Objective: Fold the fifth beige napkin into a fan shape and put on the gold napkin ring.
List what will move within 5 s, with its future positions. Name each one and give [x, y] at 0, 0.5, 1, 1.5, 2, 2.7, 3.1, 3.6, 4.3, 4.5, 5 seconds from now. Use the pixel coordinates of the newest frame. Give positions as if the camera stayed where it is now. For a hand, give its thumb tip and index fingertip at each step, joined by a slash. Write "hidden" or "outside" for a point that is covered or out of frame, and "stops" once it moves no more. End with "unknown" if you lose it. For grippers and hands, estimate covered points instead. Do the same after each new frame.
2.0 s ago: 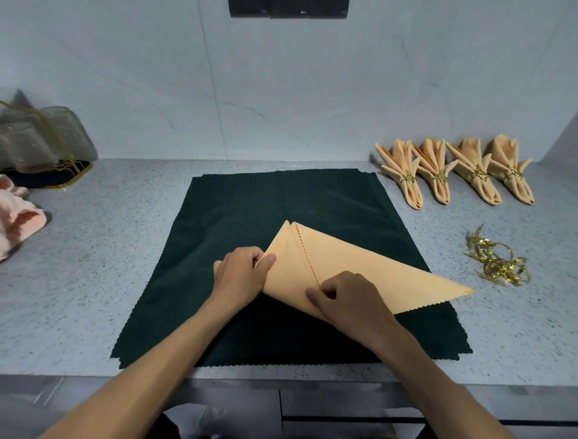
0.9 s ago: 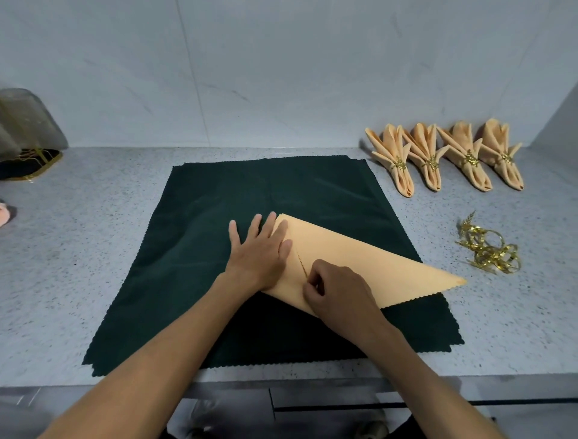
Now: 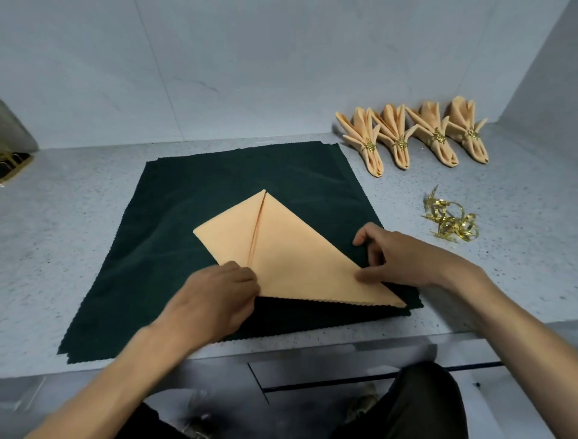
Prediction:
beige cloth napkin: [289, 253] [280, 259] [257, 232] [250, 235] [253, 234] [253, 239] [283, 261] [279, 257] [285, 253] [283, 252] [288, 260]
left hand: [253, 295]/[251, 301] [242, 293]/[247, 293] [253, 278]/[248, 289] [251, 278]/[249, 286] [241, 291]/[246, 290] [206, 224]/[206, 213] [241, 280]/[244, 256] [239, 259]/[240, 232] [275, 247]/[263, 221] [276, 239]/[267, 212] [277, 239]/[277, 216]
right hand: [352, 274]/[351, 249] [364, 292]/[339, 293] [286, 203]/[289, 214] [281, 207]/[269, 196] [279, 198]/[286, 206] [301, 227]/[302, 231] [300, 232]/[301, 229] [279, 257]/[295, 232] [287, 255]/[301, 245] [286, 255]/[302, 238] [290, 226]/[304, 205]

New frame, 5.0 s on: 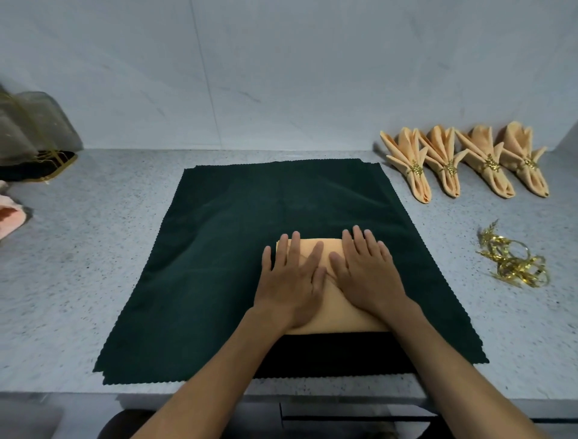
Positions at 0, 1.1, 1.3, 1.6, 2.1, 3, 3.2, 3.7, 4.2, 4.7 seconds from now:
beige cloth napkin: [329, 288] [325, 283] [329, 278] [330, 270] [331, 272] [347, 299] [341, 298] [341, 295] [336, 290] [345, 289]
left hand: [320, 265]/[319, 239] [285, 321]/[296, 301] [291, 295]/[293, 297] [299, 269]/[288, 286] [299, 271]/[296, 271] [317, 284]/[321, 275] [337, 290]/[323, 275] [341, 300]/[322, 302] [319, 303]/[324, 295] [352, 316]/[365, 303]
right hand: [334, 251]/[347, 228] [344, 289]/[342, 272] [343, 294]/[350, 304] [344, 291]/[350, 300] [345, 301]/[354, 310] [289, 320]/[291, 283] [357, 335]/[345, 322] [373, 301]/[364, 301] [350, 280]/[353, 274] [353, 263]/[357, 262]

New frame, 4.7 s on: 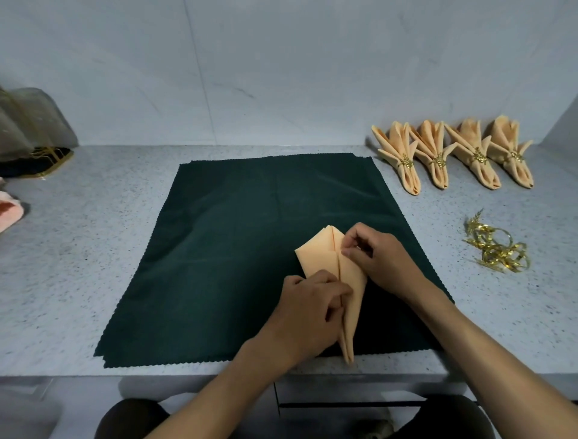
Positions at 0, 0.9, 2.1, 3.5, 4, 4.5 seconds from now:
beige cloth napkin: [336, 276] [318, 283] [299, 285] [307, 274] [323, 274] [320, 274]
left hand: [342, 300]/[355, 289] [318, 278]/[321, 280] [290, 331]/[287, 286] [302, 265]/[295, 264] [319, 283]/[321, 251] [329, 290]/[320, 249]
right hand: [344, 252]/[347, 251] [375, 276]/[368, 274] [338, 298]/[333, 284] [318, 275]/[314, 243] [345, 280]/[337, 247] [345, 293]/[337, 277]

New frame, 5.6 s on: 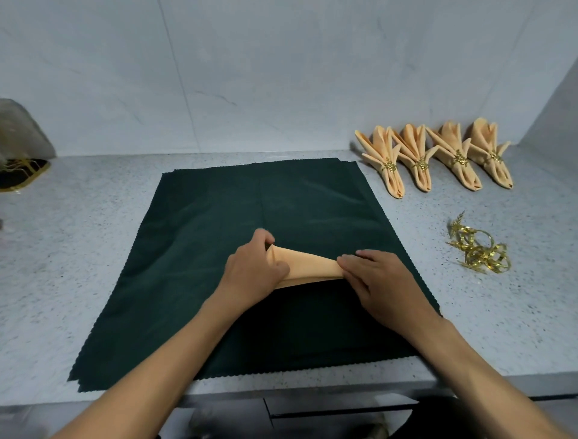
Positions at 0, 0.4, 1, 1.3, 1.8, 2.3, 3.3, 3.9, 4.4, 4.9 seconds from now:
beige cloth napkin: [305, 268] [317, 269] [317, 264] [332, 278] [335, 268] [311, 270] [296, 285] [302, 293] [275, 266] [319, 279]
gold leaf napkin ring: [477, 259] [477, 259] [477, 259] [477, 259] [479, 256] [400, 278] [326, 281] [318, 294] [315, 289] [320, 291]
left hand: [280, 263]/[277, 246] [305, 279]/[297, 270] [308, 262]/[307, 259] [324, 275]/[321, 267] [325, 267]/[321, 261] [293, 268]/[294, 262] [296, 281]/[295, 277] [319, 316]/[313, 286] [308, 283]/[310, 285] [300, 298]/[309, 237]
right hand: [347, 274]/[340, 263] [355, 284]/[342, 251] [344, 278]/[349, 275] [365, 287]/[361, 277] [468, 261]/[467, 268] [403, 277]/[392, 262] [323, 296]/[318, 270] [332, 303]/[328, 293] [323, 302]/[335, 303] [311, 308]/[335, 326]

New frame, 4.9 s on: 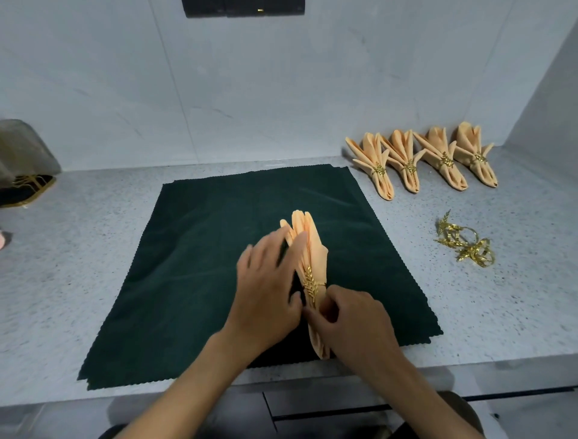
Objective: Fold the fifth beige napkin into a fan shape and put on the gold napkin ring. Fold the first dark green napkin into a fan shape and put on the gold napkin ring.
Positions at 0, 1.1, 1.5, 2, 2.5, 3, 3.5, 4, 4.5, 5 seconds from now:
beige cloth napkin: [312, 276] [317, 278] [316, 280] [318, 286] [322, 282] [404, 207] [547, 135] [511, 146] [510, 154] [510, 154]
gold leaf napkin ring: [312, 286] [318, 291] [318, 291] [318, 291] [322, 294] [411, 228] [551, 150] [518, 157] stops
left hand: [295, 295]/[301, 237] [287, 288]/[294, 277] [291, 288]/[299, 281] [286, 247]/[287, 244] [307, 307]/[306, 304] [381, 257]/[386, 250] [445, 198]/[445, 202] [448, 194]/[452, 195] [435, 195]/[443, 194] [292, 317]/[297, 305]
right hand: [305, 304]/[327, 319] [349, 295]/[338, 286] [345, 287]/[336, 286] [351, 244]/[355, 243] [305, 294]/[342, 316] [401, 242]/[422, 259] [548, 156]/[560, 171] [513, 158]/[526, 168] [517, 180]/[539, 177] [330, 314]/[328, 294]

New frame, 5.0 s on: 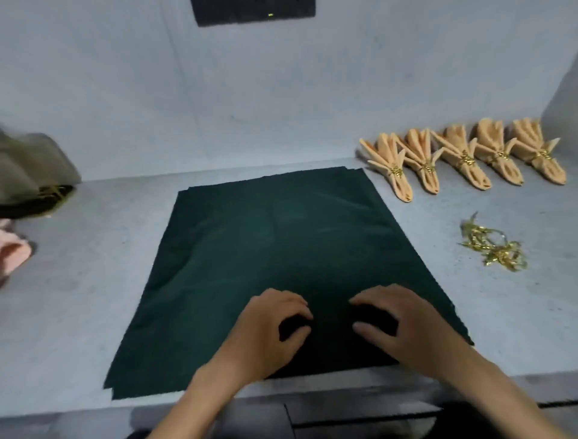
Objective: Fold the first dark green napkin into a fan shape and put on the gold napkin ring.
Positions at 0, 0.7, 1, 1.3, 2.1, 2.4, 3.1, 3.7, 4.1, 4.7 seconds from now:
dark green cloth napkin: [278, 267] [269, 270] [272, 269] [281, 280] [282, 278] [288, 315] [289, 285] [285, 274] [292, 291] [293, 294]
left hand: [312, 330]/[317, 316] [271, 319]/[272, 326] [248, 327]/[251, 321] [215, 379]/[218, 379] [222, 334]/[234, 333] [231, 363]/[247, 321] [192, 260]/[197, 261] [236, 342]/[262, 317] [245, 293]/[256, 278] [213, 245]/[210, 243]
right hand: [352, 326]/[348, 304] [338, 332]/[334, 322] [377, 310]/[372, 307] [422, 336]/[444, 337] [385, 321]/[373, 316] [361, 322]/[346, 307] [372, 235]/[370, 234] [363, 310]/[341, 294] [361, 273]/[344, 268] [355, 229]/[357, 231]

